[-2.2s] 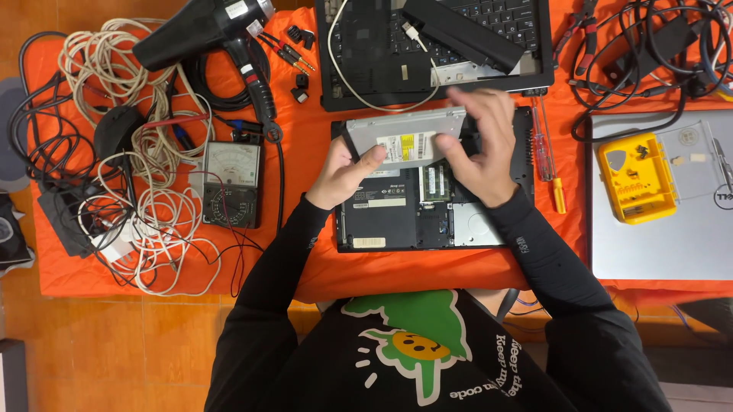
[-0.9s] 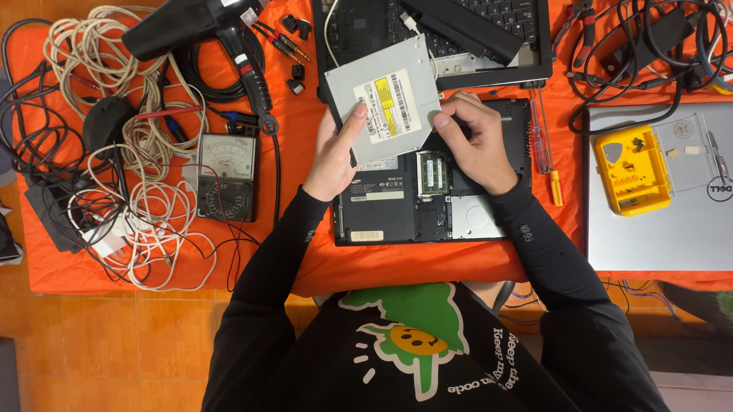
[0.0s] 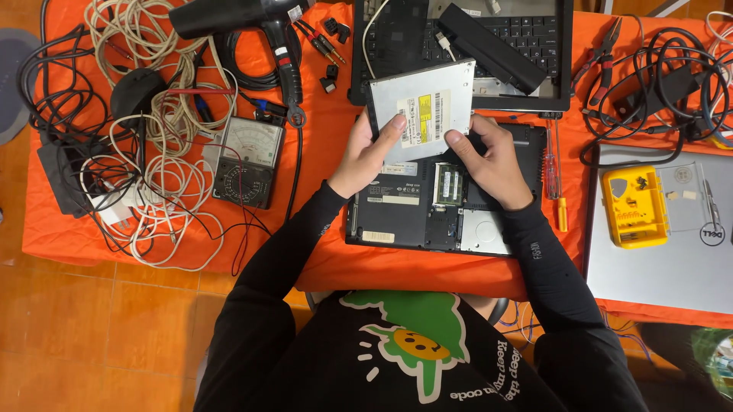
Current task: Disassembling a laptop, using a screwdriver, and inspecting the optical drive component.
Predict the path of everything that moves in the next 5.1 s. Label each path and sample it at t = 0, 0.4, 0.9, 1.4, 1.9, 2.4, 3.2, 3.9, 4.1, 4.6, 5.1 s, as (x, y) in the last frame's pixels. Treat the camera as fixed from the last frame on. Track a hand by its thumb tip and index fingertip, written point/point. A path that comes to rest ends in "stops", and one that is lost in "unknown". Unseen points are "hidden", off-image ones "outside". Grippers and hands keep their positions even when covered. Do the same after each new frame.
silver optical drive with yellow label: (421, 112) (420, 114) (430, 129) (432, 133) (433, 131) (418, 126) (426, 146) (426, 170) (426, 173) (423, 175) (422, 160)
left hand: (399, 122)/(405, 104) (397, 122)/(403, 102) (406, 130)/(411, 98) (413, 136)/(415, 92) (412, 134)/(417, 104) (401, 125)/(404, 98) (417, 156)/(424, 115) (398, 166)/(423, 136) (397, 171)/(428, 143) (398, 175)/(430, 144) (400, 156)/(426, 157)
right hand: (448, 135)/(444, 124) (449, 137)/(448, 128) (471, 120)/(467, 121) (471, 122)/(471, 124) (472, 121)/(470, 121) (436, 147)/(489, 77) (412, 178)/(427, 124) (406, 214)/(433, 134) (406, 214)/(430, 138) (402, 219)/(429, 136) (401, 202)/(429, 128)

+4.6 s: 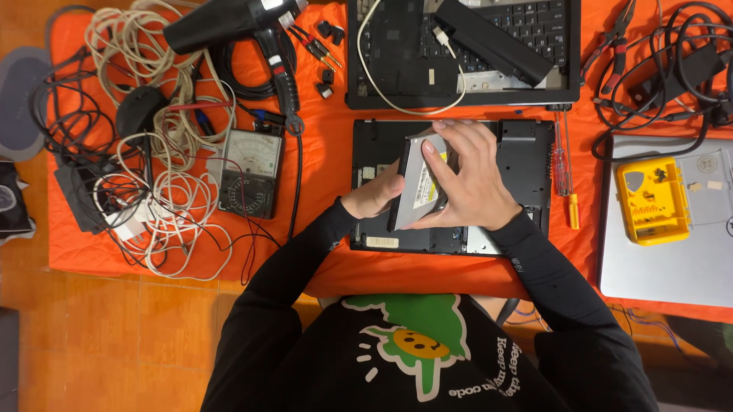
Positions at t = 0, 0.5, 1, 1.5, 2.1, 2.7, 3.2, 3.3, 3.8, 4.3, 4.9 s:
silver optical drive with yellow label: (421, 180) (419, 164) (422, 154) (424, 128) (427, 134) (429, 123) stops
long screwdriver with yellow and red handle: (570, 181) (570, 181) (570, 181) (585, 180) (601, 179) outside (703, 271) (700, 269) (701, 266) stops
left hand: (395, 181)/(430, 143) (396, 161)/(426, 159) (414, 152)/(424, 140) (403, 126)/(413, 115) (410, 128)/(414, 112) (411, 121)/(415, 109) (411, 118)/(416, 102) (411, 119)/(417, 104) stops
right hand: (400, 225)/(423, 144) (399, 208)/(424, 134) (408, 189)/(416, 124) (550, 180)/(562, 162) (614, 216)/(628, 217) outside (723, 304)/(731, 313) (720, 300)/(728, 310) (722, 296)/(730, 306) stops

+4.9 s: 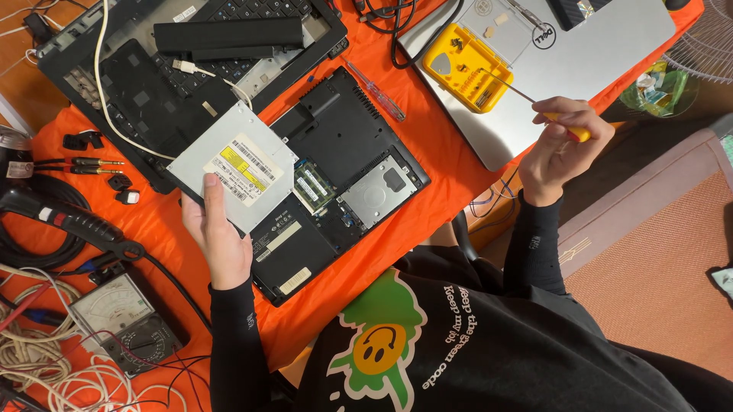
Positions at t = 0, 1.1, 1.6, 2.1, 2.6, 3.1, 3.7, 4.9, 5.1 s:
long screwdriver with yellow and red handle: (531, 101) (551, 100) (566, 93) (562, 93) (561, 92) (566, 89) (573, 89) (572, 84) (576, 83)
left hand: (209, 181)/(209, 157) (209, 180)/(208, 156) (207, 180)/(189, 156) (227, 182)/(201, 154) stops
right hand: (559, 120)/(570, 118) (594, 119)/(602, 113) (632, 108)/(626, 103) (627, 98)/(616, 96) (621, 100)/(615, 98) (625, 100)/(618, 98) (638, 100)/(632, 97) (637, 93)/(627, 90) (641, 94)/(635, 89)

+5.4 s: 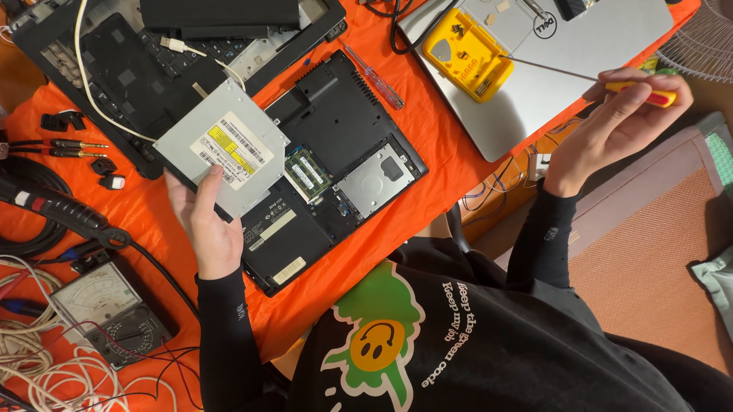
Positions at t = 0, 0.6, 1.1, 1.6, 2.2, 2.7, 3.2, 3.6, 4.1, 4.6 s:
silver optical drive with yellow label: (222, 147) (219, 148) (215, 150) (215, 152) (214, 152) (210, 149) (174, 159) (154, 179) (162, 175) (176, 169)
long screwdriver with yellow and red handle: (585, 78) (534, 38) (482, 32) (477, 17) (480, 18) outside outside (281, 63) (229, 129) (201, 138)
left hand: (216, 173)/(187, 142) (213, 175)/(187, 148) (209, 177)/(175, 144) (210, 178)/(177, 146) (208, 179)/(172, 147) (205, 188)/(181, 159) (201, 192)/(184, 156) (194, 197)/(194, 158) (207, 200)/(192, 167) (219, 193)/(208, 167)
right hand: (644, 89)/(641, 83) (551, 31)/(565, 2) (482, 15)/(487, 13) (473, 23)/(482, 18) (476, 23)/(485, 18) outside outside outside (239, 74)/(224, 46) (187, 88)/(197, 64)

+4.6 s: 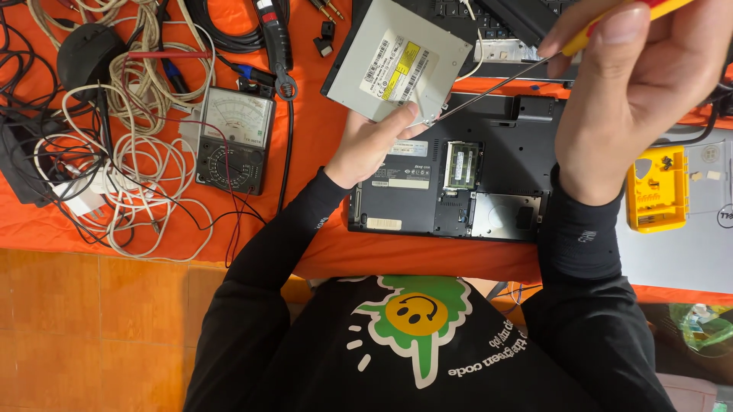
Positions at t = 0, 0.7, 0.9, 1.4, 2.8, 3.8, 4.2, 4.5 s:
long screwdriver with yellow and red handle: (543, 61) (524, 61) (522, 61) (519, 68) (515, 73) stops
left hand: (410, 108)/(414, 82) (410, 107)/(420, 84) (410, 106)/(422, 86) (412, 109)/(420, 86) (422, 122)/(422, 91) (423, 126)/(424, 91) (418, 120)/(422, 90) (414, 114)/(421, 88)
right hand: (625, 16)/(618, 5) (585, 27)/outside (581, 30)/outside (571, 38)/(584, 3) (569, 44)/(582, 13) stops

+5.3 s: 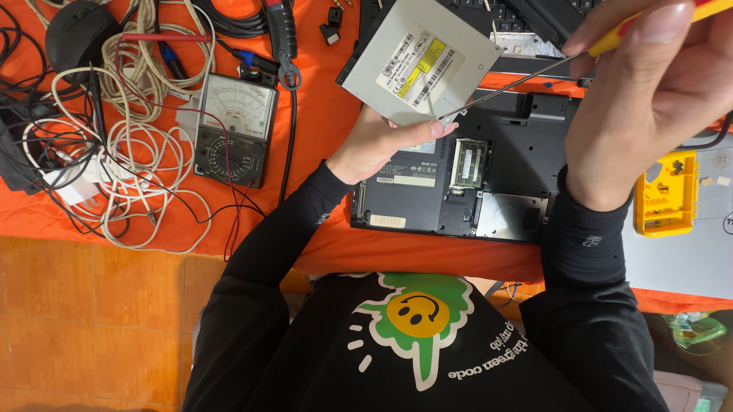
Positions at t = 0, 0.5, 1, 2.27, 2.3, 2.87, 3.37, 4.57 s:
left hand: (435, 131)/(442, 85) (434, 125)/(441, 78) (433, 110)/(445, 71) (442, 126)/(449, 58) (441, 125)/(450, 59) (444, 124)/(438, 46) (444, 124)/(438, 46) (422, 106)/(442, 71)

